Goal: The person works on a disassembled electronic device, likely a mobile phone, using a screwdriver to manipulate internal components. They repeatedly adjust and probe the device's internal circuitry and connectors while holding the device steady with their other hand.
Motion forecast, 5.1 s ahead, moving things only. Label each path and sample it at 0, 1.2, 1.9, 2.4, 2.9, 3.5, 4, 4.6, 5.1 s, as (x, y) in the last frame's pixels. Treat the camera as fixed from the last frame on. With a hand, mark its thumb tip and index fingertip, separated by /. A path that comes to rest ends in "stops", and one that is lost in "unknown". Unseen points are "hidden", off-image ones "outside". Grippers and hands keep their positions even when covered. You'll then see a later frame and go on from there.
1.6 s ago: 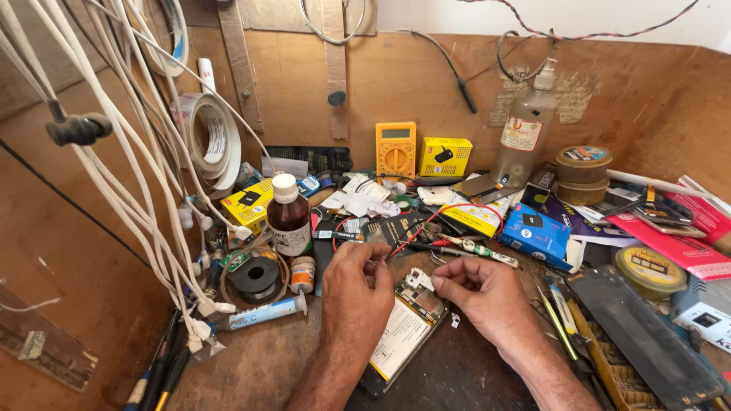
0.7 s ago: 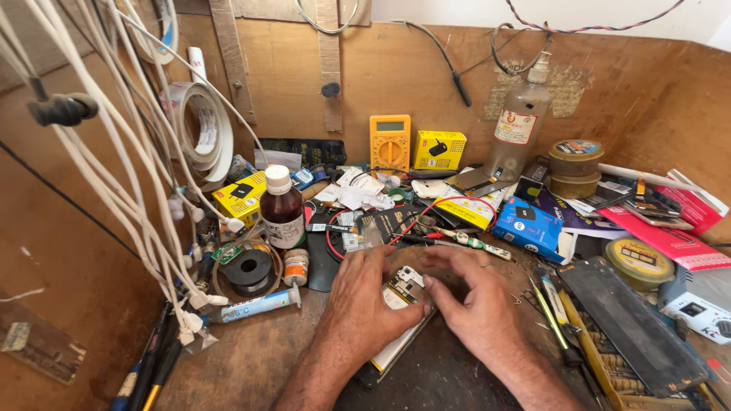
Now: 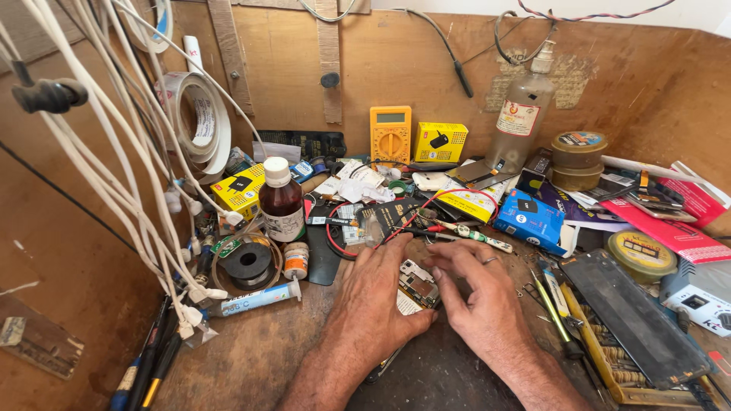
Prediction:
left hand: (429, 321)/(403, 232) (423, 317)/(402, 239) (432, 320)/(392, 226) (426, 320)/(380, 230) (423, 320)/(382, 231) (423, 320)/(376, 230) (425, 326)/(390, 235) (424, 320)/(395, 243) (425, 321)/(399, 243)
right hand: (439, 276)/(433, 252) (438, 287)/(432, 270) (442, 283)/(432, 261) (423, 294)/(415, 264) (436, 283)/(426, 261) (423, 295)/(414, 268) (448, 277)/(442, 257) (454, 272)/(451, 261) (444, 288)/(436, 268)

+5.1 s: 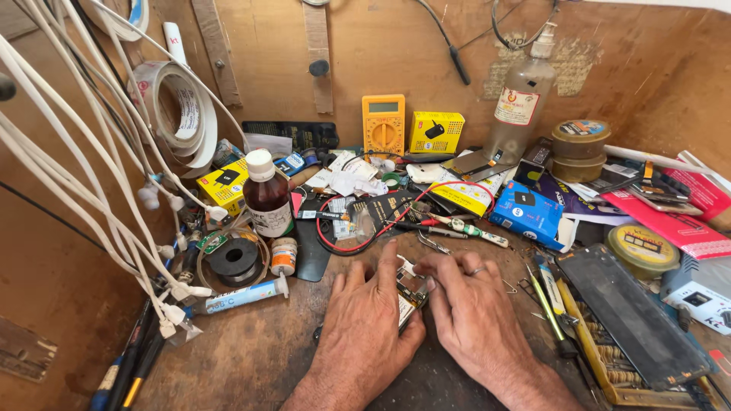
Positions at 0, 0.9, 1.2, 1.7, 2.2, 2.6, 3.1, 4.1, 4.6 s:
left hand: (413, 321)/(385, 240) (414, 317)/(375, 230) (418, 319)/(374, 227) (414, 319)/(390, 237) (416, 314)/(392, 236) (415, 314)/(382, 227) (417, 313)/(387, 237) (417, 316)/(409, 273) (415, 315)/(407, 274)
right hand: (433, 287)/(425, 266) (458, 275)/(457, 258) (438, 291)/(432, 262) (445, 285)/(445, 257) (440, 296)/(434, 259) (436, 298)/(430, 262) (437, 300)/(433, 261) (450, 300)/(448, 290) (444, 303)/(459, 298)

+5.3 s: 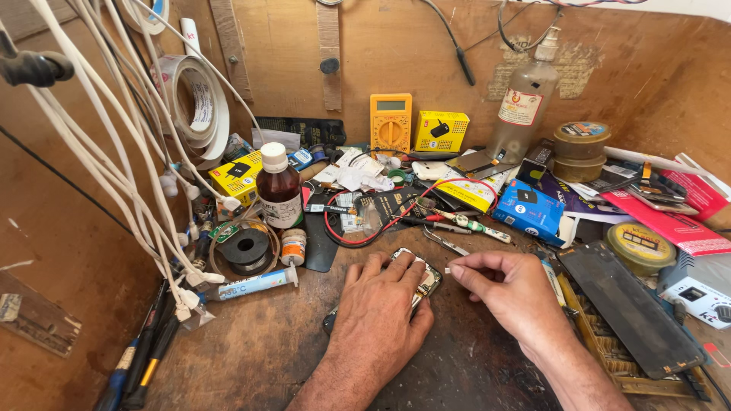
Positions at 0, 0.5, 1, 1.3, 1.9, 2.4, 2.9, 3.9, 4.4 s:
small white plastic phone part: (448, 271) (438, 268) (432, 268) stops
right hand: (455, 272)/(452, 267) (446, 264)/(450, 273) (437, 266)/(448, 275) (437, 265)/(448, 274) (441, 266)/(452, 272) (440, 270)/(451, 273) (443, 265)/(443, 265) (444, 268)/(442, 266) (435, 267)/(444, 271)

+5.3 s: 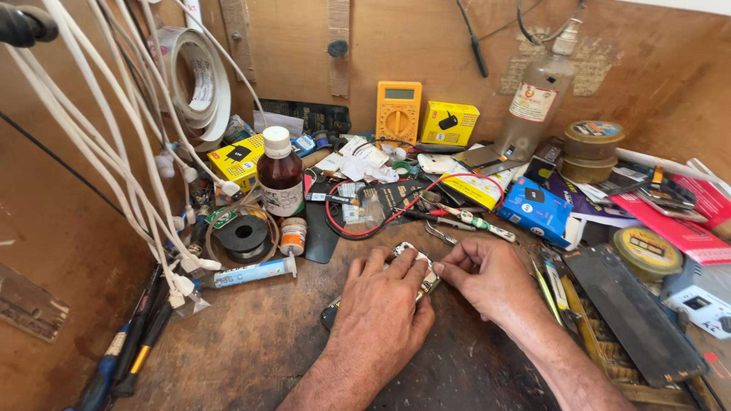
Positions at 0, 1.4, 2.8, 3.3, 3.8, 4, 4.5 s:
left hand: (423, 303)/(420, 266) (423, 301)/(420, 241) (420, 305)/(414, 253) (423, 305)/(409, 249) (423, 305)/(411, 248) (425, 307)/(410, 249) (422, 305)/(412, 261)
right hand: (438, 267)/(449, 277) (455, 290)/(446, 270) (482, 276)/(481, 265) (456, 288)/(460, 284) (460, 252)/(464, 249) (449, 253)/(463, 255) (443, 251)/(445, 248)

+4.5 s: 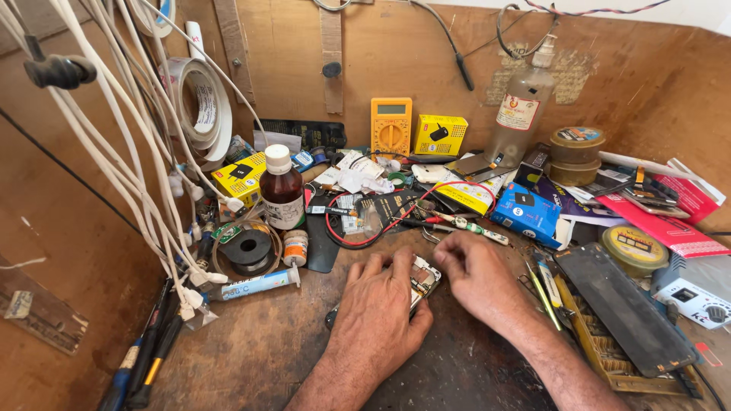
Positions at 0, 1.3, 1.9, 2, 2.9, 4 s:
yellow-green precision screwdriver: (544, 298) (544, 298) (544, 298) (544, 298) (548, 302) (542, 237)
right hand: (439, 255)/(441, 253) (433, 260)/(430, 257) (496, 227)/(495, 226) (488, 232)/(488, 228) (536, 294)/(554, 286) (543, 226)/(541, 215)

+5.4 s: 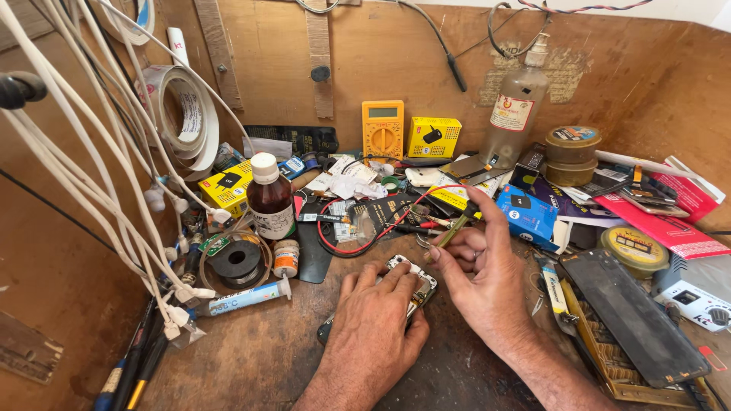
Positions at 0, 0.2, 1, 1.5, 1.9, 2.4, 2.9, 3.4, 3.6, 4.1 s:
opened mobile phone: (383, 301) (382, 303) (381, 301) (377, 279) stops
yellow-green precision screwdriver: (449, 235) (447, 236) (441, 234) (425, 221) stops
left hand: (417, 317)/(412, 278) (416, 316)/(411, 278) (414, 316)/(409, 281) (404, 295)/(408, 264) (407, 298)/(407, 261) (407, 299)/(410, 263) (407, 296)/(402, 250) stops
right hand: (437, 253)/(474, 193) (437, 253)/(470, 195) (427, 238)/(446, 213) (414, 229)/(423, 209) (417, 229)/(430, 204) (418, 233)/(424, 204) (413, 229)/(426, 206) (414, 231)/(425, 202) (416, 234)/(425, 210) (413, 232)/(422, 210)

